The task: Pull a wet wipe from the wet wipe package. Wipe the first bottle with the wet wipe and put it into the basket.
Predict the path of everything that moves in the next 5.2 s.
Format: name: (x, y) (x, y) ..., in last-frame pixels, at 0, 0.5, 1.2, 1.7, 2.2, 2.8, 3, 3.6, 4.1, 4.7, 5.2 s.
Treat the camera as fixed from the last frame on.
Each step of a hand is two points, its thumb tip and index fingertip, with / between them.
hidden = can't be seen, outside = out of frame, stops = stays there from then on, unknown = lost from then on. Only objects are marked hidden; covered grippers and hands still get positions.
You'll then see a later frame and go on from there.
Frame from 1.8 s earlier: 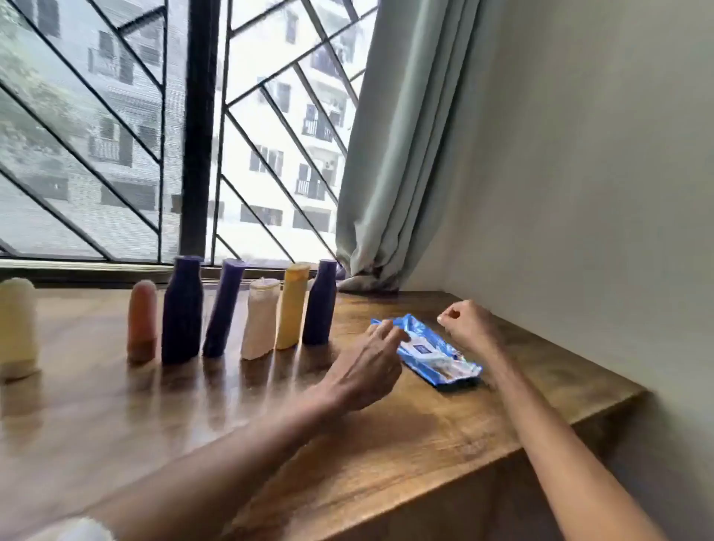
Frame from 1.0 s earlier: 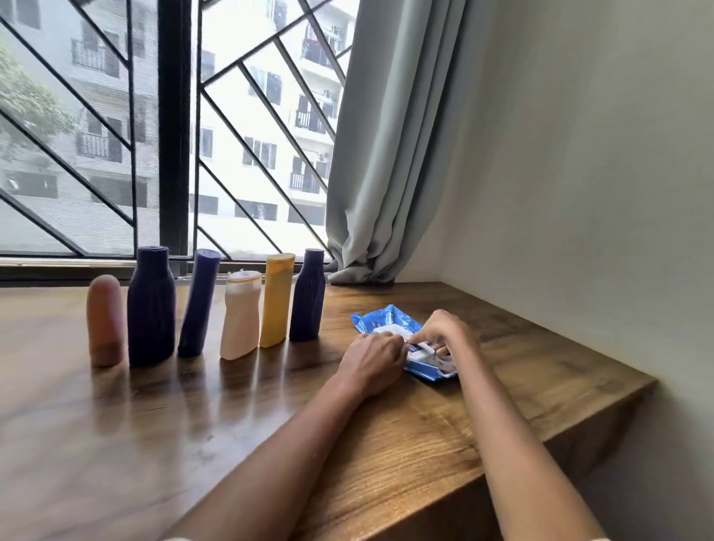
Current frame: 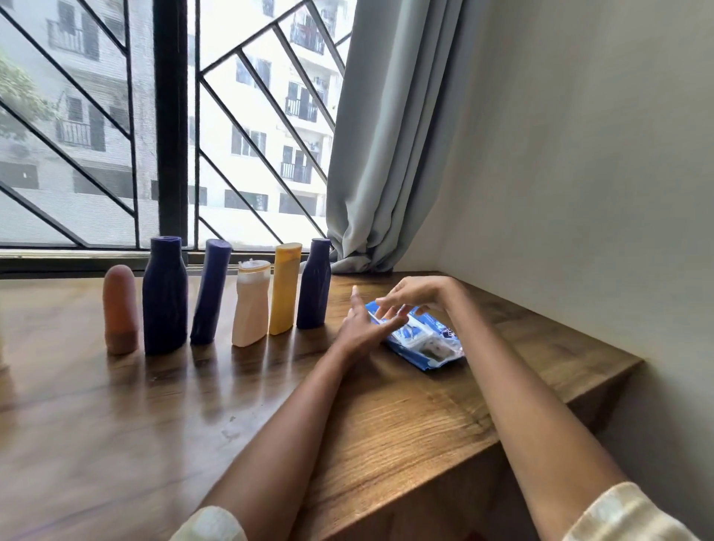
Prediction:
blue wet wipe package: (417, 336) (415, 337) (417, 338) (413, 334) (408, 336) (400, 330) (403, 333) (397, 319) stops
white wet wipe: hidden hidden hidden (414, 312) (409, 305) (398, 295) (393, 312) (392, 296) (236, 248) outside (69, 212)
left hand: (406, 318)/(354, 286) (396, 336)/(360, 302) (403, 334)/(371, 293) (402, 332)/(362, 286) (403, 331)/(372, 283) (400, 337)/(403, 331) (400, 340)/(404, 334) (384, 326)/(384, 318) (179, 308)/(195, 298) outside outside/(13, 299)
right hand: (374, 301)/(377, 318) (414, 331)/(410, 322) (418, 327)/(411, 327) (425, 299)/(426, 300) (418, 298)/(417, 304) (420, 302)/(405, 292) (410, 314)/(391, 306) (404, 289)/(399, 280) (244, 246)/(233, 231) outside (56, 224)/(74, 188)

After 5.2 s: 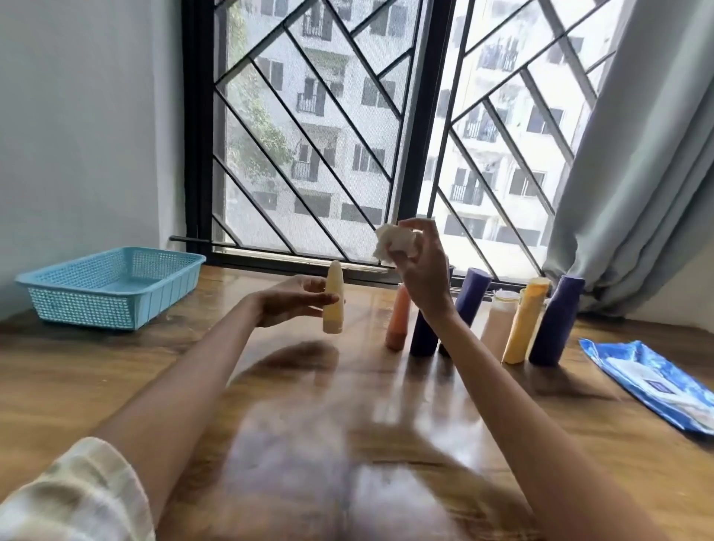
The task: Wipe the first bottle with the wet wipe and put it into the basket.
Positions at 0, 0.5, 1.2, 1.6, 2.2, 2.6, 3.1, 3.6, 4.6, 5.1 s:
white wet wipe: (394, 242) (383, 248) (352, 269) (367, 269) (374, 266) (379, 263) (372, 272) (375, 274) (360, 284) (366, 253)
pale yellow bottle: (334, 298) (340, 253) (341, 262) (347, 263) (350, 261) (357, 270) (350, 271) (354, 275) (345, 281) (349, 283)
left hand: (342, 302)/(345, 296) (331, 236)/(354, 241) (335, 248)/(363, 261) (339, 249)/(364, 260) (346, 253)/(368, 260) (353, 264)/(374, 268) (348, 258)/(369, 267) (349, 267)/(370, 275) (346, 270)/(361, 281) (345, 267)/(366, 279)
right hand: (386, 250)/(400, 225) (386, 248)/(377, 229) (346, 269)/(349, 249) (358, 266)/(360, 260) (363, 260)/(362, 257) (371, 255)/(370, 248) (349, 262)/(349, 258) (368, 268)/(364, 263) (352, 277)/(341, 259) (374, 255)/(371, 239)

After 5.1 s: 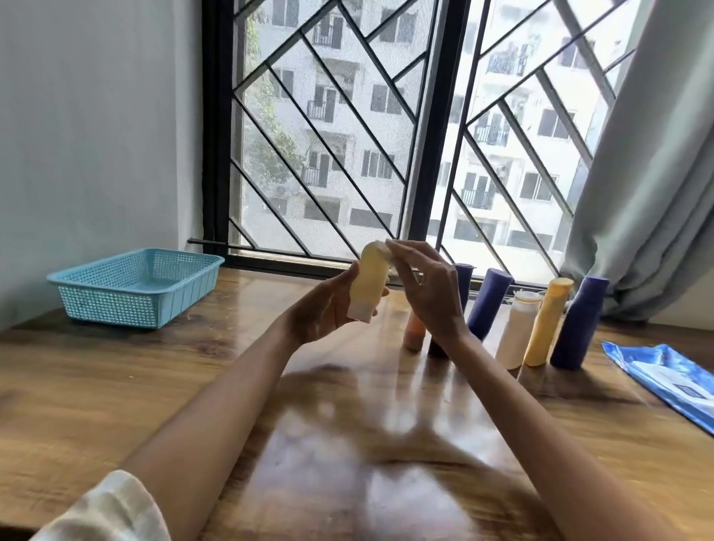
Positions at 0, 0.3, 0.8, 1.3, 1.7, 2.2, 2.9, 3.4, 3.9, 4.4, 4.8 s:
white wet wipe: (385, 252) (381, 290) (385, 272) (395, 250) (391, 266) (361, 293) (373, 287) (372, 290) (351, 285) (350, 279) (375, 275)
pale yellow bottle: (368, 282) (358, 279) (360, 270) (375, 277) (371, 280) (353, 271) (352, 270) (360, 267) (352, 259) (354, 255) (343, 251)
left hand: (366, 266)/(385, 279) (356, 262)/(377, 274) (347, 255)/(376, 266) (374, 264)/(392, 276) (371, 267)/(388, 280) (351, 260)/(370, 271) (356, 253)/(365, 268) (374, 256)/(366, 270) (339, 248)/(358, 245) (349, 249)/(362, 238) (343, 248)/(357, 242)
right hand: (394, 254)/(391, 239) (374, 284)/(362, 277) (377, 270)/(374, 250) (394, 253)/(391, 234) (395, 258)/(384, 254) (366, 298)/(348, 287) (360, 291)/(358, 272) (361, 290)/(375, 269) (384, 279)/(366, 268) (379, 274)/(371, 267) (377, 264)/(374, 257)

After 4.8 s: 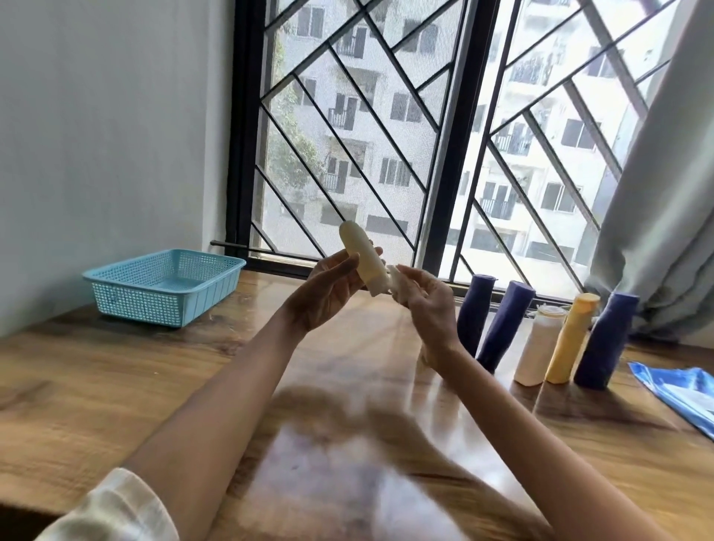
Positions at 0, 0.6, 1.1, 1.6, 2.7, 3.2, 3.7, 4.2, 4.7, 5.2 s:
white wet wipe: (395, 283) (397, 272) (403, 284) (412, 274) (407, 260) (405, 257) (379, 305) (393, 262) (399, 266) (381, 286)
pale yellow bottle: (365, 258) (379, 263) (380, 268) (394, 279) (399, 288) (397, 291) (376, 284) (384, 284) (382, 292) (369, 275)
left hand: (365, 255)/(378, 250) (379, 260)/(393, 258) (383, 267)/(398, 264) (395, 275)/(411, 272) (400, 283)/(416, 283) (401, 286)/(415, 289) (377, 279)/(394, 285) (385, 277)/(402, 280) (382, 284)/(398, 291) (369, 267)/(384, 273)
right hand: (397, 272)/(395, 265) (397, 268)/(400, 254) (383, 276)/(388, 272) (403, 264)/(405, 261) (410, 270)/(403, 247) (411, 267)/(405, 243) (387, 309)/(371, 309) (398, 277)/(389, 251) (415, 269)/(400, 262) (383, 299)/(372, 286)

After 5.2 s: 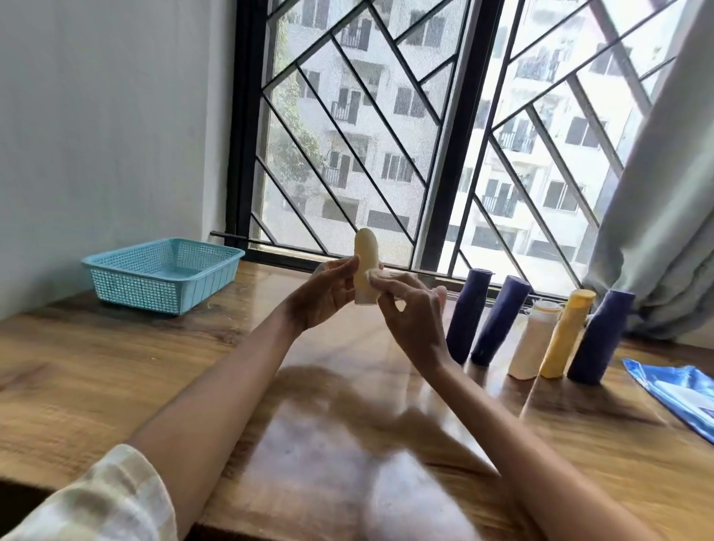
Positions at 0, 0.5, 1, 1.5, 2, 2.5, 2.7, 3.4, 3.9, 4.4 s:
white wet wipe: (378, 278) (382, 278) (387, 288) (388, 297) (385, 299) (373, 295) (364, 310) (382, 297) (395, 287) (373, 284)
pale yellow bottle: (366, 267) (375, 279) (374, 280) (373, 283) (369, 296) (363, 304) (353, 295) (369, 256) (363, 271) (361, 282)
left hand: (366, 259)/(381, 265) (378, 269)/(391, 272) (376, 269)/(388, 275) (373, 255)/(375, 266) (375, 266)/(374, 274) (372, 273)/(365, 282) (359, 267)/(348, 277) (357, 249)/(370, 244) (366, 263)/(372, 257) (365, 271)/(373, 268)
right hand: (380, 291)/(369, 278) (359, 301)/(374, 266) (364, 292)/(379, 273) (368, 304)/(380, 283) (380, 297)/(369, 289) (365, 309)/(362, 288) (367, 311)/(356, 310) (390, 270)/(380, 269) (395, 272)/(393, 273) (372, 294)/(364, 281)

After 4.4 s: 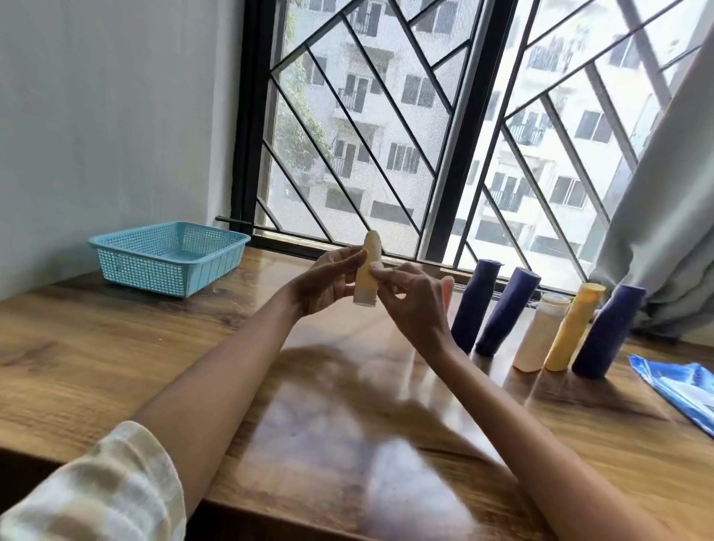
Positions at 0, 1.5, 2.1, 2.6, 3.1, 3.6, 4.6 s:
white wet wipe: (380, 272) (371, 267) (387, 261) (372, 282) (357, 302) (393, 344) hidden
pale yellow bottle: (368, 269) (361, 275) (371, 279) (367, 282) (351, 281) (350, 279) (223, 186)
left hand: (373, 258)/(381, 256) (366, 262)/(376, 265) (375, 269)/(389, 271) (377, 266)/(377, 276) (361, 263)/(356, 272) (358, 261)/(357, 267) (202, 175)/(210, 175)
right hand: (380, 282)/(372, 268) (372, 285)/(363, 265) (392, 276)/(385, 256) (371, 299)/(358, 297) (365, 301)/(353, 301) (369, 333)/(377, 328) (212, 205)/(228, 206)

